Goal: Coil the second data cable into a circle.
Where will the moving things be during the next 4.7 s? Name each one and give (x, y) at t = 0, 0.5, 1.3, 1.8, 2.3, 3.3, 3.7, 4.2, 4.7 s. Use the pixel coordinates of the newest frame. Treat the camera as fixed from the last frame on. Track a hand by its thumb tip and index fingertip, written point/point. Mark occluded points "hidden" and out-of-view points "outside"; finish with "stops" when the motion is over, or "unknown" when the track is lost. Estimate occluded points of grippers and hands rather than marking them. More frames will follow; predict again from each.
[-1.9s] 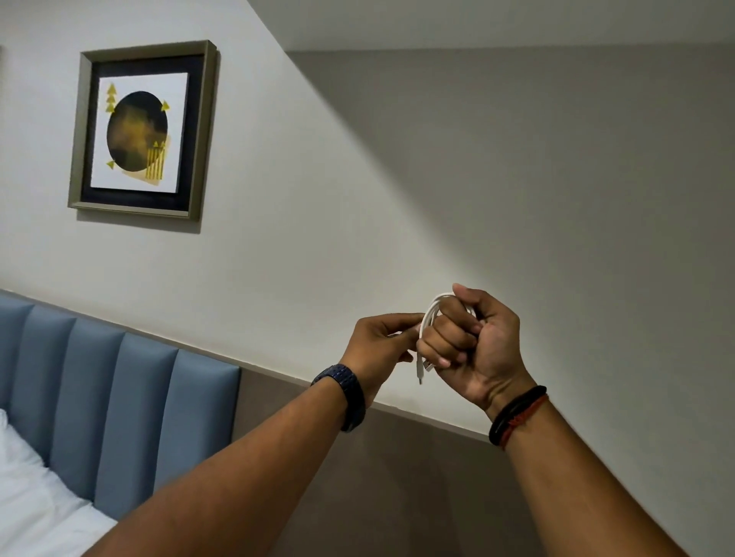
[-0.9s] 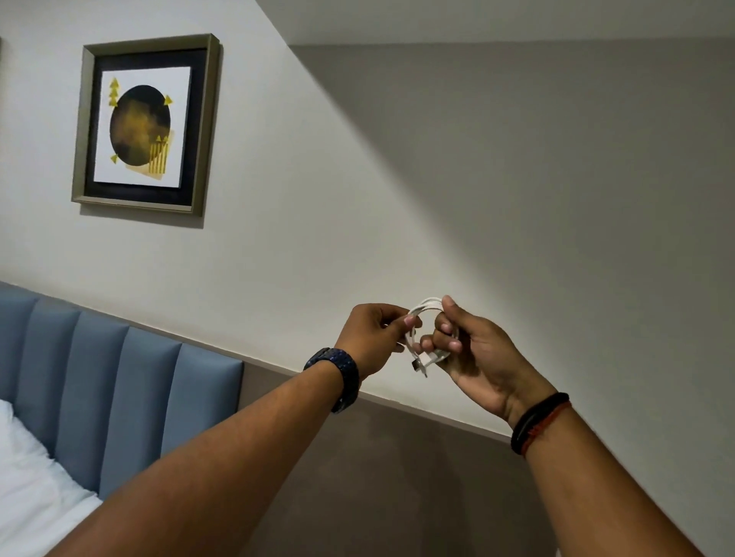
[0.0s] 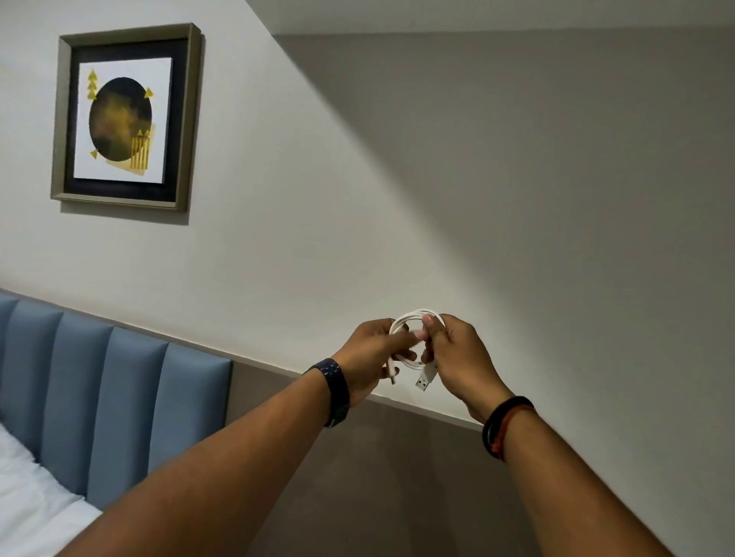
white USB data cable: (417, 339) (423, 348) (404, 346) (403, 346) (413, 363) (416, 358) (415, 364) (415, 355) (416, 355)
left hand: (420, 331)/(413, 342) (375, 322)/(385, 340) (377, 333)/(382, 327) (392, 336)/(367, 307) (410, 384)/(403, 335) (391, 350)/(407, 348) (397, 343)/(423, 352) (394, 322)/(411, 348) (399, 322)/(412, 350)
right hand: (431, 311)/(423, 337) (436, 318)/(431, 350) (422, 313)/(413, 343) (422, 316)/(409, 347) (429, 332)/(422, 363) (426, 369)/(426, 349) (426, 370)/(426, 360) (429, 360)/(436, 350) (424, 358)/(432, 349)

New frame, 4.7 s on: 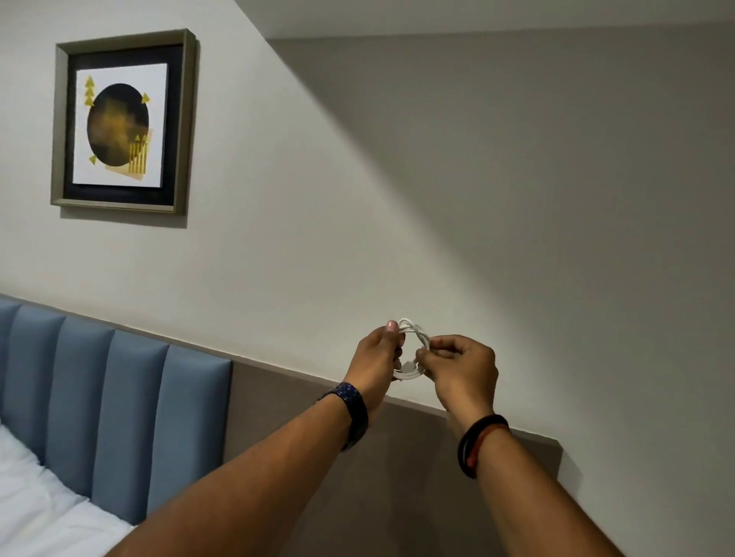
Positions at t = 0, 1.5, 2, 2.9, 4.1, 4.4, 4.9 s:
white USB data cable: (409, 350) (390, 371) (384, 369) (407, 386) (401, 392) (406, 399) (426, 518)
left hand: (392, 319)/(405, 346) (377, 344)/(374, 367) (372, 341)/(375, 364) (403, 374)/(405, 372) (393, 373)/(396, 375) (400, 378)/(401, 381) (412, 504)/(409, 496)
right hand: (417, 354)/(425, 344) (398, 390)/(407, 366) (402, 380)/(399, 370) (415, 391)/(418, 389) (410, 400)/(409, 394) (416, 408)/(417, 401) (436, 530)/(444, 517)

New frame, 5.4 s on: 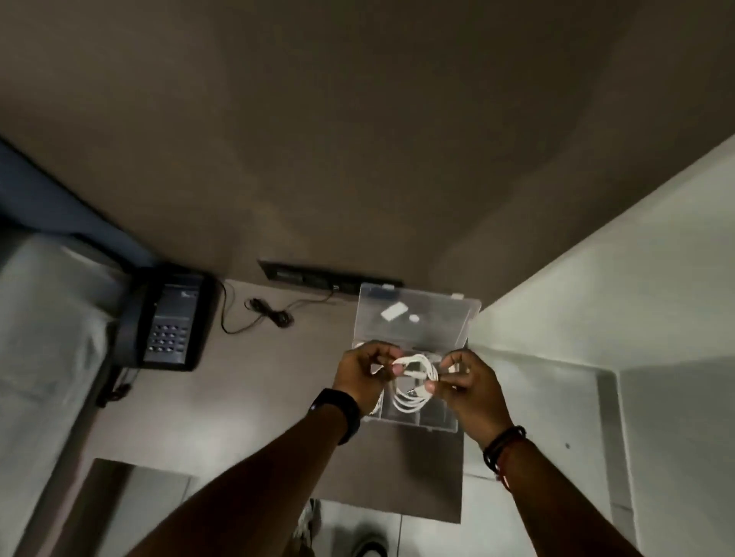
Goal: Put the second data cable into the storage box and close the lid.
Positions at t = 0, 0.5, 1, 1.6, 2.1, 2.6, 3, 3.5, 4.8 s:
white USB data cable: (413, 382) (405, 400) (402, 406) stops
clear plastic storage box with hinged lid: (408, 385) (408, 385) (408, 385) (408, 385) (408, 385) (408, 385) (402, 396) (404, 392) (416, 341)
left hand: (393, 377)/(397, 363) (397, 389)/(396, 386) (387, 402)/(389, 393) (387, 398)/(386, 390) (388, 409)/(390, 398) (389, 333)/(372, 294) (374, 306)/(377, 296) (360, 444)/(377, 402) (382, 374)/(389, 353)
right hand: (427, 390)/(441, 375) (415, 400)/(422, 399) (412, 406)/(414, 399) (417, 404)/(423, 407) (415, 403)/(415, 403) (431, 343)/(458, 318) (454, 323)/(464, 312) (428, 446)/(429, 419) (442, 388)/(439, 365)

